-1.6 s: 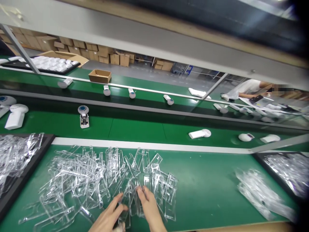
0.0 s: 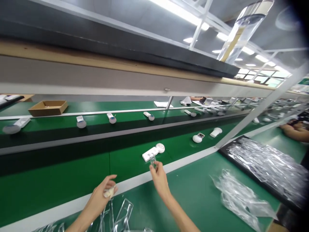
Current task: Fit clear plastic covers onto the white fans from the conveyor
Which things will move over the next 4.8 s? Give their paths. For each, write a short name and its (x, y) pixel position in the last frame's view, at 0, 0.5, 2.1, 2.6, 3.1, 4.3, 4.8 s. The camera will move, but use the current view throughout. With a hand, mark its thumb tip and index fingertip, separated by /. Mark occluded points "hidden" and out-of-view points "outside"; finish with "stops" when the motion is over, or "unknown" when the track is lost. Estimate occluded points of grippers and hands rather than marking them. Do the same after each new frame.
white handheld fan: (154, 152) (143, 152) outside (61, 216) (51, 172) (1, 184) (1, 184)
white handheld fan: (198, 137) (198, 137) (198, 137) (198, 137) (198, 137) (198, 137) (154, 147)
clear plastic cover: (153, 162) (147, 152) outside (82, 229) (56, 178) outside outside
clear plastic cover: hidden hidden hidden outside outside (164, 161) (152, 166)
left hand: (117, 186)/(117, 178) (90, 189)/(91, 179) unknown
right hand: (151, 167)/(152, 164) (139, 152)/(141, 151) (96, 208)/(78, 215) (111, 201)/(102, 216) outside (165, 155)/(161, 149) (152, 154)/(149, 147)

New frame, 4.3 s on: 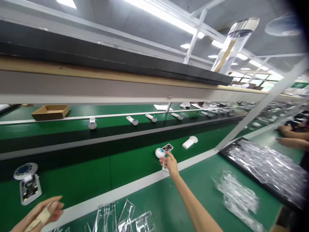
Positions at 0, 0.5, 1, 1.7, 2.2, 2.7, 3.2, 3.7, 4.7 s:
white handheld fan: (164, 151) (155, 149) (120, 170) outside outside outside (70, 182) (42, 179) outside
white handheld fan: (190, 142) (190, 142) (190, 142) (190, 142) (190, 142) (190, 142) (190, 142) (154, 150) hidden
clear plastic cover: (166, 164) (154, 169) (137, 176) hidden hidden outside (79, 192) (46, 185) hidden
right hand: (166, 157)/(162, 152) (154, 157)/(151, 150) (132, 156)/(138, 152) outside/(38, 225) outside/(55, 219) (108, 197)/(93, 225) (142, 172)/(141, 176) (150, 151)/(153, 151) (127, 231)/(130, 220)

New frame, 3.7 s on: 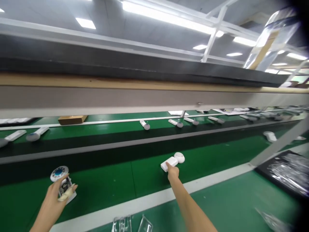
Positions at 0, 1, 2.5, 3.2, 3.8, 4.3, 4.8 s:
white handheld fan: (63, 182) outside outside outside outside hidden hidden
white handheld fan: (173, 162) hidden hidden hidden hidden (61, 197) hidden
clear plastic cover: hidden outside hidden hidden hidden (61, 207) hidden
left hand: (75, 183)/(69, 175) (77, 211)/(85, 203) outside/(95, 222) outside (108, 200)/(107, 199) (97, 197)/(94, 197) (117, 226)/(119, 216)
right hand: (166, 161)/(169, 161) outside outside outside (135, 214)/(127, 225) outside outside

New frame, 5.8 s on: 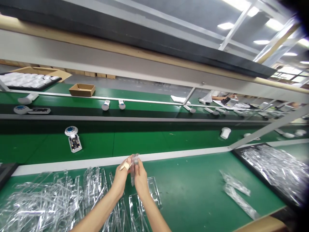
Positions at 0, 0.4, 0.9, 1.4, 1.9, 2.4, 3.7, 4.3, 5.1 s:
stack of clear plastic covers: (134, 168) (134, 168) (135, 169) (132, 174) (159, 177) outside (166, 197) (151, 181) (151, 172)
left hand: (131, 158)/(134, 156) (135, 162)/(134, 158) (133, 158)/(132, 158) (133, 162)/(130, 158) (144, 173)/(148, 164) (146, 186)/(153, 180) (145, 195)/(150, 184) (153, 180)/(149, 171) (154, 175)/(151, 167)
right hand: (136, 163)/(135, 157) (132, 163)/(135, 156) (137, 162)/(132, 161) (130, 170)/(131, 162) (155, 177)/(151, 176) outside (163, 192)/(162, 189) (149, 174)/(148, 176) (149, 171)/(153, 165)

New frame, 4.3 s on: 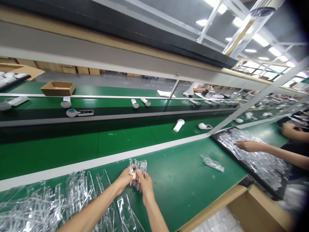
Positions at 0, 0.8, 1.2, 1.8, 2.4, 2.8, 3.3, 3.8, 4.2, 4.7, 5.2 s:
white handheld fan: (179, 125) (179, 125) (179, 125) (179, 125) (179, 125) (179, 125) (151, 125) (142, 123) (90, 150) (76, 165) (86, 159)
stack of clear plastic covers: (140, 174) (140, 166) (141, 159) (129, 163) (136, 164) stops
clear plastic cover: hidden hidden hidden hidden hidden (147, 150) (153, 134) (137, 142) (118, 153) (108, 165) (105, 163)
left hand: (141, 174)/(138, 166) (141, 169)/(139, 162) (134, 166)/(135, 163) (131, 162)/(133, 164) (134, 154)/(134, 156) (124, 155)/(122, 156) (111, 152)/(113, 155) (98, 145)/(103, 148) (83, 135)/(101, 133) (86, 140)/(87, 138) (88, 140)/(85, 136)
right hand: (137, 168)/(137, 170) (138, 165)/(141, 159) (138, 161)/(145, 155) (131, 164)/(134, 155) (137, 165)/(139, 157) (147, 156)/(147, 152) (151, 131)/(150, 132) (142, 126)/(141, 128) (112, 156)/(99, 163) (103, 169)/(108, 151) (104, 171)/(108, 153)

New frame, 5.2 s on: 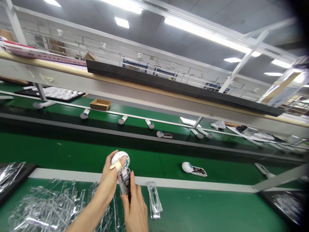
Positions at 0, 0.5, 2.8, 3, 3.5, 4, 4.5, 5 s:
white handheld fan: (123, 173) (127, 180) (90, 147) (90, 147) (90, 147) (90, 147) (90, 147) hidden
white handheld fan: (194, 169) (194, 169) (155, 159) (142, 168) (136, 173) (129, 189) (125, 158) (124, 143)
clear plastic cover: (125, 183) (135, 191) (90, 152) (90, 152) (90, 152) (90, 152) (90, 152) hidden
clear plastic cover: hidden hidden (180, 191) (145, 179) (139, 185) (142, 192) (130, 169) hidden
black tray of clear covers: (289, 208) (289, 208) (289, 208) (289, 208) (289, 208) (289, 208) (289, 208) outside
left hand: (124, 155)/(119, 151) (137, 177)/(134, 170) (156, 152)/(150, 148) (146, 156)/(141, 156) (138, 165)/(135, 160) (144, 188)/(140, 176) (130, 157)/(127, 157) (126, 151)/(121, 145)
right hand: (127, 191)/(133, 172) (147, 183)/(142, 174) (176, 189)/(174, 177) (145, 180)/(150, 166) (139, 191)/(145, 173) (154, 178)/(144, 181) (149, 186)/(144, 185) outside

